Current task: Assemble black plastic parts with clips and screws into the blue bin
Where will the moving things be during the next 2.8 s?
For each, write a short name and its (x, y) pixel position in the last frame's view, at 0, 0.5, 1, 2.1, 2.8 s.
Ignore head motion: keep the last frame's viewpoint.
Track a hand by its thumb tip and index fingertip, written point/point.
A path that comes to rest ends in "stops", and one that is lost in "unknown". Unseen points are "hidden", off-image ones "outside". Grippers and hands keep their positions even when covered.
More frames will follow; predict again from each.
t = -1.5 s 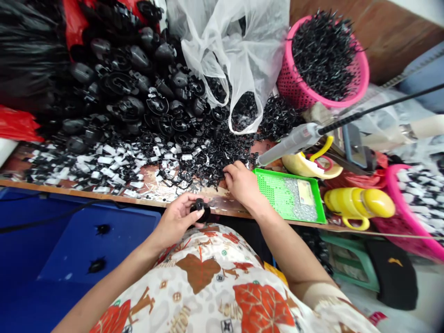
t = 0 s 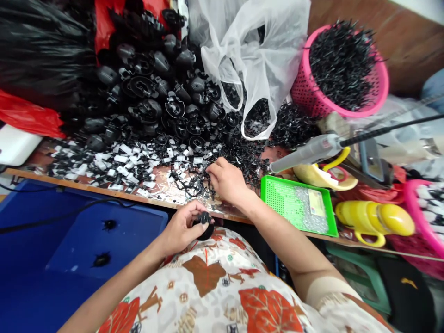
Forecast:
round black plastic housing: (205, 226) (204, 228) (199, 216) (213, 208) (197, 211)
left hand: (209, 223)/(208, 216) (208, 228)/(207, 220) (205, 213)/(202, 207) (219, 211)/(215, 206) (199, 199)/(198, 197)
right hand: (212, 173)/(207, 172) (207, 175)/(207, 174) (212, 172)/(210, 171) (219, 199)/(228, 210) (224, 190)/(227, 193)

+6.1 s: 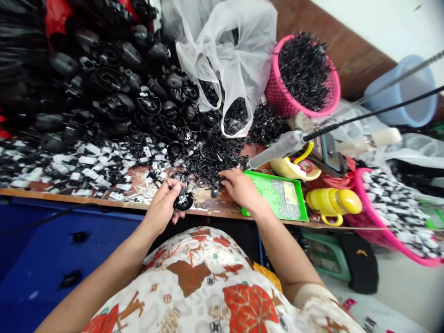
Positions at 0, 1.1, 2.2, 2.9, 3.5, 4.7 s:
round black plastic housing: (183, 199) (197, 199) (190, 197) (195, 198) (199, 210) (233, 204)
grey electric screwdriver: (277, 149) (277, 149) (277, 149) (277, 149) (277, 149) (307, 156)
left hand: (183, 183)/(182, 186) (195, 188)/(199, 188) (194, 195)/(190, 187) (198, 207)/(200, 180) (201, 212)/(204, 205) (243, 201)/(231, 194)
right hand: (224, 181)/(218, 177) (199, 208)/(197, 173) (210, 193)/(204, 186) (200, 203)/(201, 192) (204, 206)/(201, 206) (276, 166)/(281, 156)

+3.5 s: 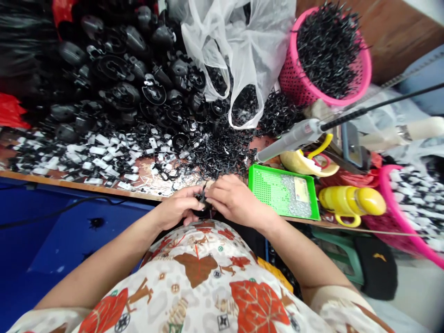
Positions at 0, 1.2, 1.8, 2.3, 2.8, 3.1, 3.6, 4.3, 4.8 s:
round black plastic housing: (203, 203) (239, 199) (243, 195) (243, 194) (242, 194) (241, 193) (241, 193) (259, 191) (240, 198)
grey electric screwdriver: (290, 140) (333, 150) (342, 186) (336, 181) (361, 188) (334, 177) (307, 174) (340, 172) (346, 174)
left hand: (205, 205)/(209, 198) (249, 196)/(237, 189) (253, 192)/(239, 186) (252, 191)/(239, 185) (252, 191)/(239, 185) (250, 190)/(238, 184) (252, 189)/(237, 185) (258, 197)/(269, 191) (246, 184)/(239, 187)
right hand: (208, 200)/(205, 199) (287, 160)/(294, 150) (301, 179)/(303, 173) (296, 177)/(298, 173) (299, 181)/(288, 170) (281, 175)/(274, 166) (262, 176)/(260, 171) (297, 167)/(299, 167) (302, 168)/(306, 164)

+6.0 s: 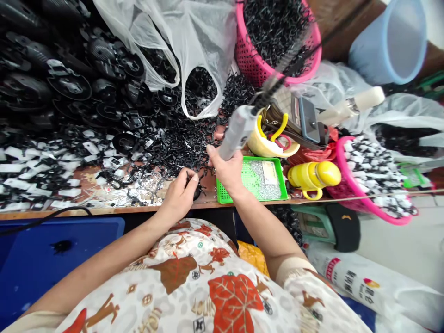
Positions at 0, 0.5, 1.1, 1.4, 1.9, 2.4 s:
grey electric screwdriver: (235, 135) (268, 143) (277, 152) (273, 151) (282, 158) (264, 152)
left hand: (197, 176)/(196, 181) (205, 185)/(203, 173) (205, 187)/(205, 187) (205, 189)/(207, 185) (198, 187)/(193, 176) (201, 189)/(201, 182)
right hand: (207, 146)/(214, 136) (222, 148)/(230, 136) (228, 156)/(231, 146) (224, 158)/(229, 144) (231, 162)/(238, 146) (215, 158)/(223, 147)

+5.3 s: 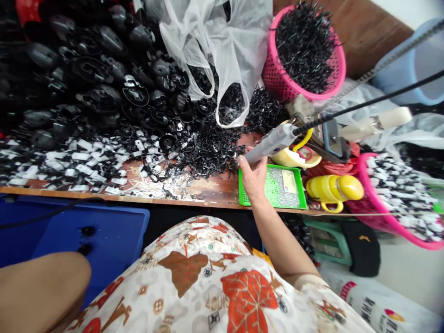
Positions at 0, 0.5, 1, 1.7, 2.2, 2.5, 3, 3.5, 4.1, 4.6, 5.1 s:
grey electric screwdriver: (269, 144) (273, 134) stops
small white and black clip: hidden hidden hidden hidden (144, 166) (157, 166) (182, 165) (190, 174) (195, 177) (194, 182) (192, 179)
small black plastic lever: hidden hidden hidden hidden hidden hidden (194, 174) (198, 175) (198, 177) (196, 184) hidden
right hand: (239, 157)/(250, 145) (250, 161)/(263, 147) (240, 176)/(238, 170) (216, 180)/(216, 180) (214, 185)/(214, 186) (214, 184)/(214, 184) (198, 177)/(198, 173) (200, 175)/(201, 173) (199, 177)/(201, 178) (200, 173)/(199, 174) (201, 177)/(202, 182)

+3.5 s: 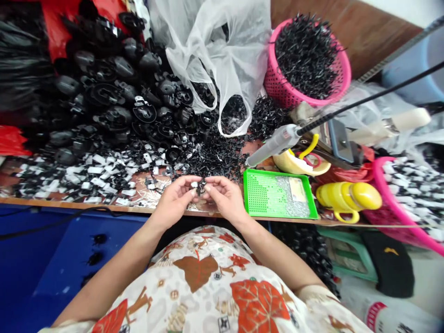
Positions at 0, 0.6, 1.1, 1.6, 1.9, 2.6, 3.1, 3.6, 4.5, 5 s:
round black plastic housing: (170, 154) (170, 154) (170, 154) (170, 154) (170, 154) (170, 154) (187, 160) (191, 214) (193, 203) (192, 203)
small white and black clip: (195, 185) (199, 188) (199, 193) (197, 190) (197, 194) (200, 184) (204, 185) (195, 215) (191, 196) (191, 197)
small black plastic lever: (202, 186) (203, 188) (201, 195) hidden hidden hidden hidden hidden hidden hidden
left hand: (198, 190)/(199, 180) (203, 193)/(205, 180) (202, 196)/(200, 188) (198, 196)/(197, 186) (200, 199)/(202, 191) (189, 174)/(189, 167) (195, 161)/(195, 149) (199, 213)/(198, 207) (197, 199)/(191, 190) (198, 202)/(193, 195)
right hand: (204, 187)/(206, 184) (203, 188)/(205, 189) (204, 185)/(203, 186) (206, 188)/(206, 192) (202, 196)/(199, 195) (200, 190)/(201, 181) (202, 190)/(207, 179) (197, 222)/(193, 209) (217, 188)/(219, 192) (197, 209)/(191, 197)

